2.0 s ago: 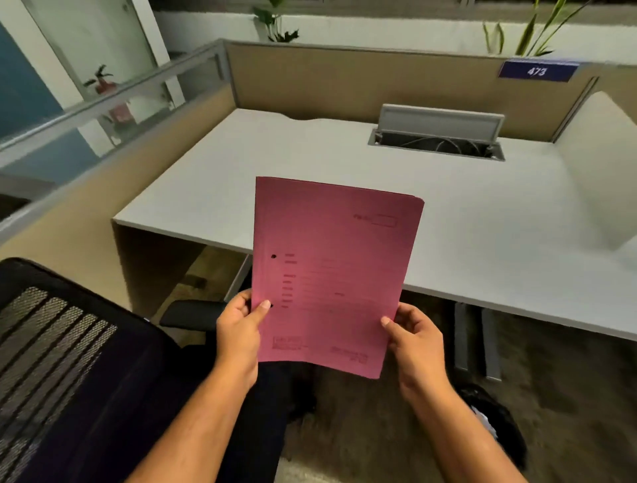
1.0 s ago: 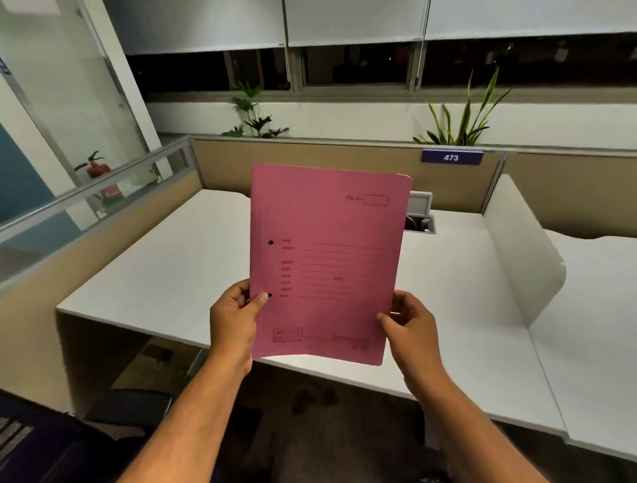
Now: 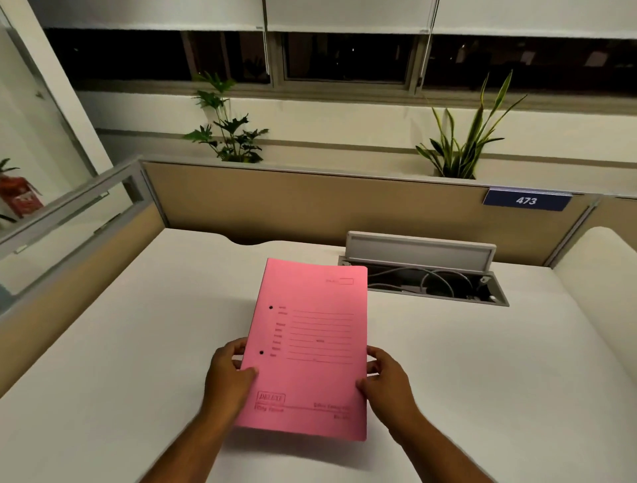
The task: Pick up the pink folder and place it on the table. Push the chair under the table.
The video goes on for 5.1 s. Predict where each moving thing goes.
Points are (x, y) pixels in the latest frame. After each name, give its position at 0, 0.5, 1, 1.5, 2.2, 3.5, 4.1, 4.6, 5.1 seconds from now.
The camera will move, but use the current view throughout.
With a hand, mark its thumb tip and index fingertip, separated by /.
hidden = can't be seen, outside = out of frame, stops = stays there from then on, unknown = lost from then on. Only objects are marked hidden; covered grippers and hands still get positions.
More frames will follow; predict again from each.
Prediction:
pink folder: (309, 347) (298, 309) (296, 299) (300, 277) (296, 273) (287, 277) stops
left hand: (253, 366)/(250, 341) (243, 336)/(243, 312) (252, 318)/(254, 297) (270, 296)/(261, 280) (286, 310)/(276, 287) (297, 435)/(278, 399) outside outside unknown
right hand: (365, 382)/(360, 349) (345, 337)/(341, 312) (336, 316)/(334, 294) (314, 297)/(327, 278) (302, 304)/(319, 287) (340, 421)/(345, 370) outside outside unknown

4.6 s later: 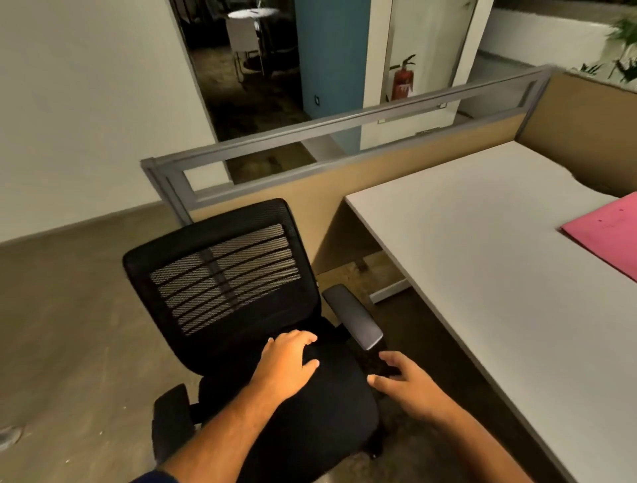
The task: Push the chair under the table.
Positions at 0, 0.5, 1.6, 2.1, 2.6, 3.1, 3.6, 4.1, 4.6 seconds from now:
black mesh office chair: (264, 344) (264, 344) (264, 344) (262, 328) (266, 324) (278, 327) (290, 352) (324, 416) (367, 480)
left hand: (314, 359)/(313, 334) (219, 370)/(224, 347) (172, 290)/(184, 273) (187, 222)/(210, 222) (228, 215)/(249, 226) (235, 219)/(260, 238) (240, 240)/(275, 258) (265, 295)/(304, 309) (276, 390)/(331, 375)
right hand: (364, 378)/(375, 353) (260, 389)/(286, 366) (187, 328)/(221, 307) (164, 277)/(217, 278) (135, 231)/(204, 246) (154, 241)/(215, 247) (165, 269)/(231, 271) (178, 346)/(259, 334) outside/(289, 434)

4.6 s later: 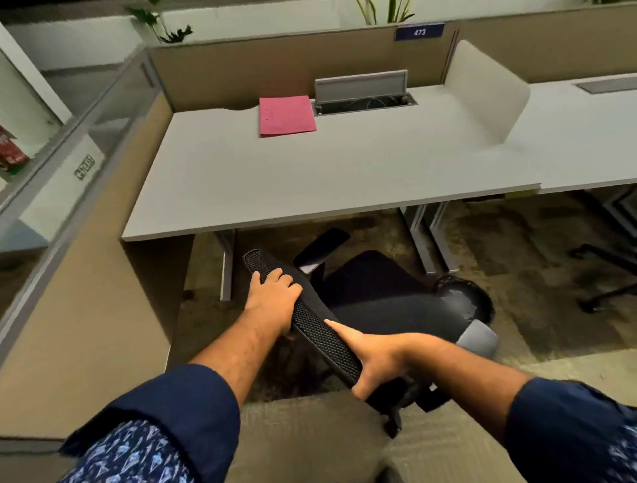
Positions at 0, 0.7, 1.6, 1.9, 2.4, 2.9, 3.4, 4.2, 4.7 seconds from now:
black mesh office chair: (358, 324) (402, 308) (413, 301) (416, 301) (404, 288) (378, 259) (373, 247) (376, 233) (373, 228)
left hand: (294, 332)/(299, 284) (378, 319)/(352, 287) (401, 335)/(375, 307) (417, 335)/(383, 305) (419, 306)/(380, 280) (389, 269)/(358, 250) (384, 244)/(354, 230) (376, 222)/(348, 207) (372, 218)/(347, 207)
right hand: (360, 394)/(330, 315) (476, 339)/(413, 291) (514, 325)/(439, 291) (523, 314)/(448, 287) (510, 293)/(439, 264) (470, 253)/(416, 236) (461, 231)/(418, 215) (432, 201)/(415, 200) (432, 195)/(414, 195)

